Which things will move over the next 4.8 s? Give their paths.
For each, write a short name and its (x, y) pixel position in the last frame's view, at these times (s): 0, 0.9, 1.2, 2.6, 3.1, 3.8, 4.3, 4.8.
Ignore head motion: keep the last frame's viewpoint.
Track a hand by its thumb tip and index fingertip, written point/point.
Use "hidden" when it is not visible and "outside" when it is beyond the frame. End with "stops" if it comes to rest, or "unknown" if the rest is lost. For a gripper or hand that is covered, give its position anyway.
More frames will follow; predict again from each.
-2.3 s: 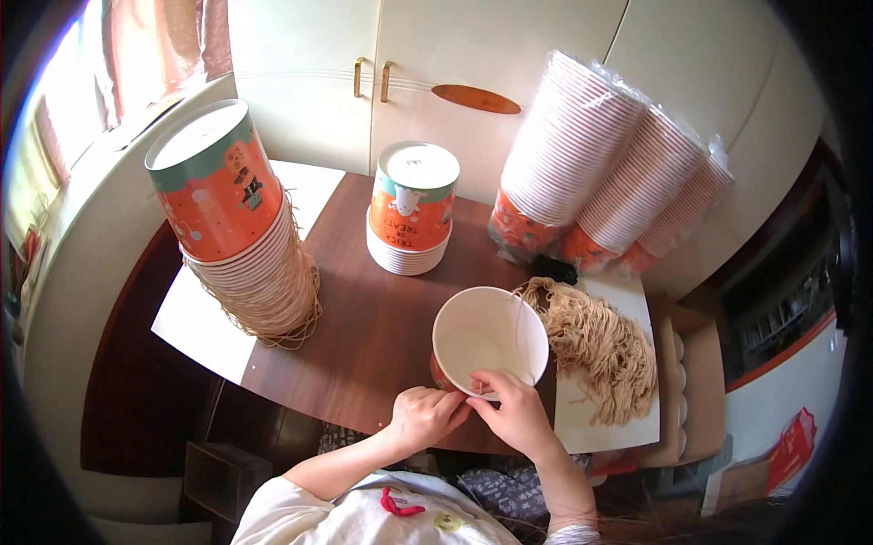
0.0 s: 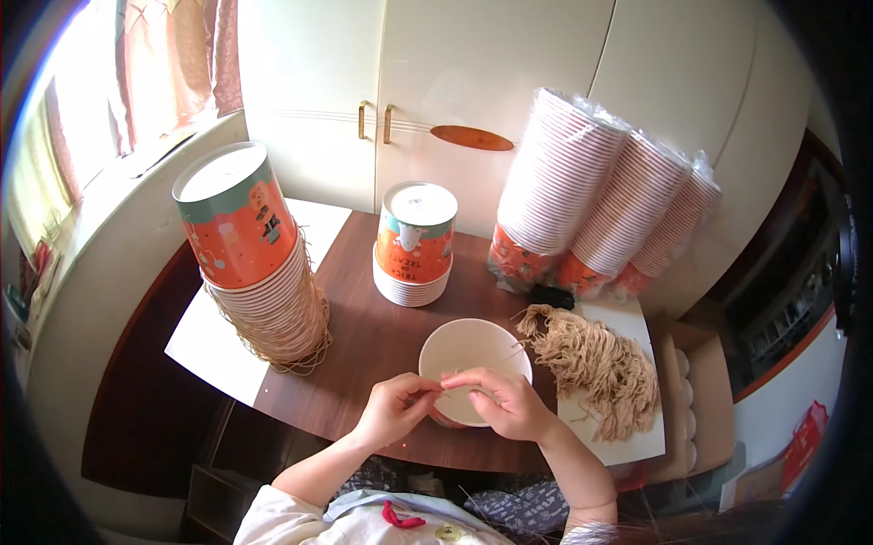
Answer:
piece of twine: (499, 361) (508, 360) (502, 369) (484, 371) (489, 369) stops
left hand: (433, 394)/(437, 386) (447, 400)/(451, 404) (440, 396)/(445, 400) (435, 408)/(427, 395) (444, 410)/(444, 403) (450, 404)/(455, 393) stops
right hand: (473, 394)/(452, 381) (455, 412)/(460, 404) (448, 432)/(450, 428) (461, 408)/(462, 406) (463, 407)/(465, 403) (461, 404)/(463, 400) (461, 403)/(468, 398) (463, 401)/(469, 397)

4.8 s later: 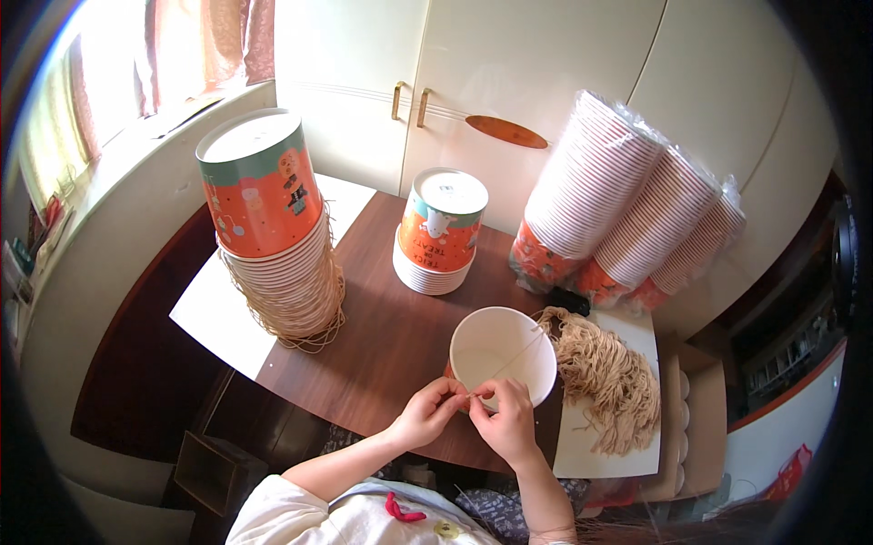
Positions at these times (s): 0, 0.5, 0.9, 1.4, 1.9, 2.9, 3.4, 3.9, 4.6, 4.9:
piece of twine: (507, 365) (510, 364) (509, 365) (509, 365) (509, 365) (506, 365) (505, 366) (506, 366) (526, 359) (526, 359)

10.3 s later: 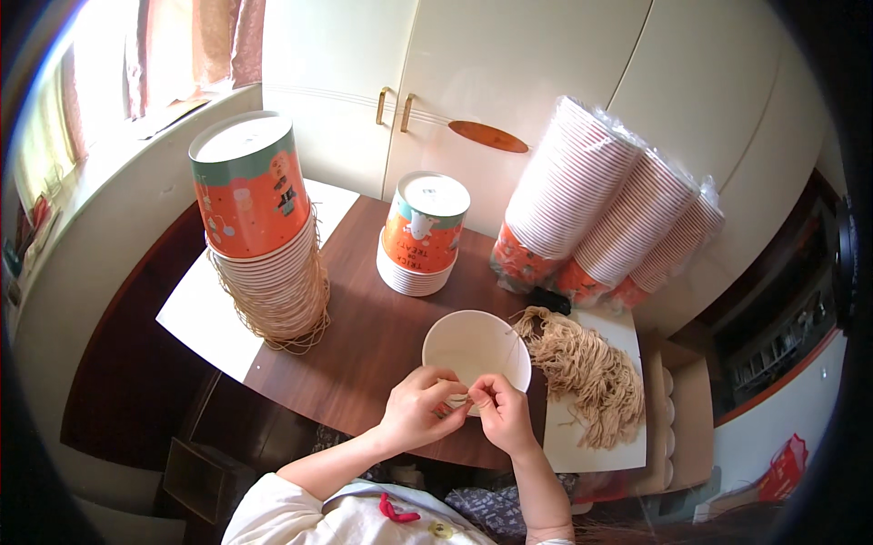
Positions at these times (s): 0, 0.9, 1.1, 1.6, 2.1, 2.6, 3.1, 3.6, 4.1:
orange paper bucket: (476, 357) (480, 365) (479, 366) (476, 366) (481, 370) (478, 368) (479, 364) (488, 366) (491, 372)
piece of twine: (496, 361) (498, 371) (498, 370) (480, 401) (479, 387) (492, 360) (499, 362) (502, 359) (530, 430)
left hand: (464, 398)/(461, 383) (464, 404)/(462, 401) (463, 404)/(462, 401) (457, 404)/(460, 395) (460, 403)/(460, 396) (451, 404)/(448, 399) (446, 402)/(451, 391) (455, 406)/(457, 400) (443, 397)/(445, 388)
right hand: (471, 389)/(473, 387) (477, 392)/(482, 392) (481, 391)/(484, 393) (484, 401)/(487, 382) (476, 383)/(491, 378) (502, 346)/(521, 352) (509, 352)/(527, 353) (512, 347)/(526, 346) (517, 441)/(529, 419)

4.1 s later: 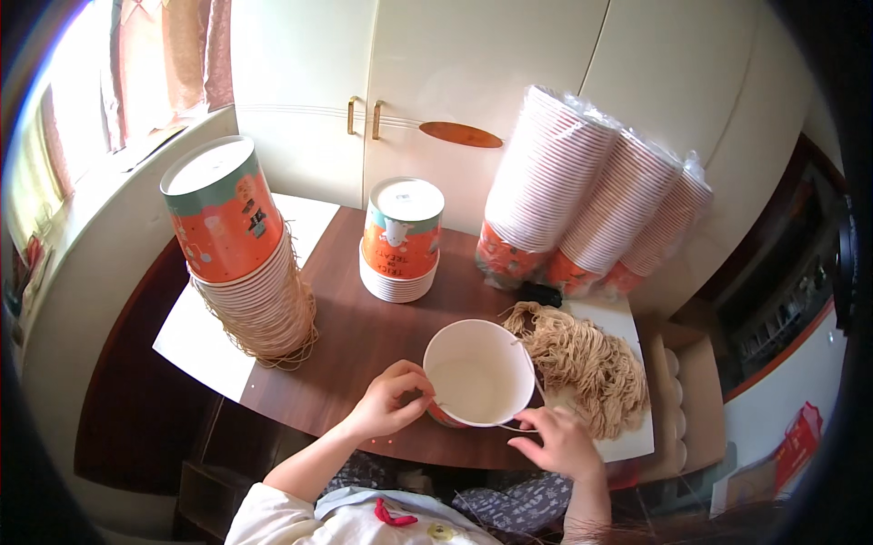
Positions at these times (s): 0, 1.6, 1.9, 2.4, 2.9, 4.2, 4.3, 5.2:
orange paper bucket: (477, 373) (470, 379) (471, 380) (471, 382) (455, 390) (166, 22) (166, 16) (202, 142)
piece of twine: (524, 429) (431, 411) (432, 413) (431, 414) (401, 422) (214, 80) (263, 38) (273, 216)
left hand: (431, 403)/(432, 393) (511, 341)/(513, 333) (510, 338)/(512, 331) (513, 344)/(514, 336) (420, 370)/(406, 362) (138, 99)/(128, 111) (116, 110)/(105, 131) (180, 212)/(175, 214)
right hand: (511, 441)/(521, 418) (520, 335)/(515, 337) (523, 332)/(521, 333) (524, 335)/(521, 337) (516, 367)/(512, 364) (399, 434)/(397, 408) (400, 423)/(398, 397) (273, 279)/(266, 264)

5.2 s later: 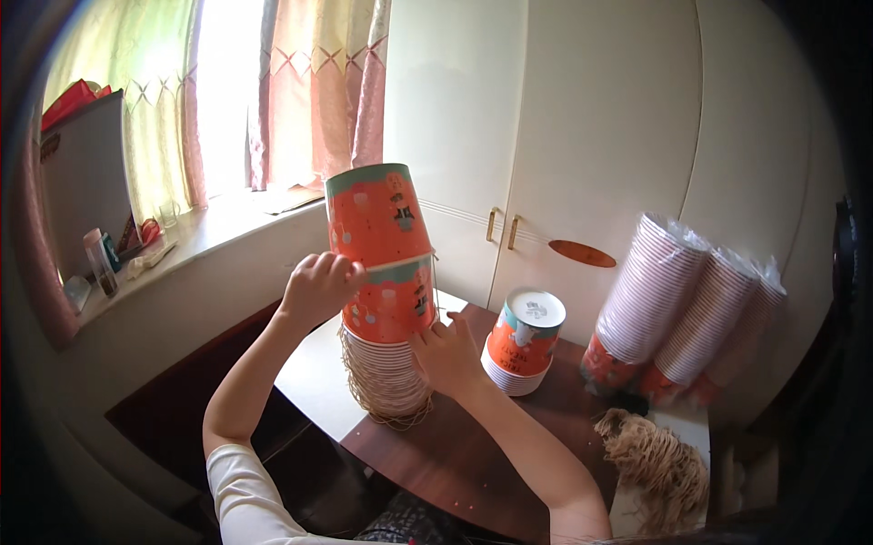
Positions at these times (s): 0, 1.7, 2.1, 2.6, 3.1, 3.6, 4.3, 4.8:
orange paper bucket: (378, 222) (392, 284) stops
orange paper bucket: (527, 331) (527, 331) (527, 331) (527, 331) (530, 337) (557, 320) (527, 439) (502, 451)
orange paper bucket: hidden hidden hidden hidden hidden hidden (575, 456) (554, 463)

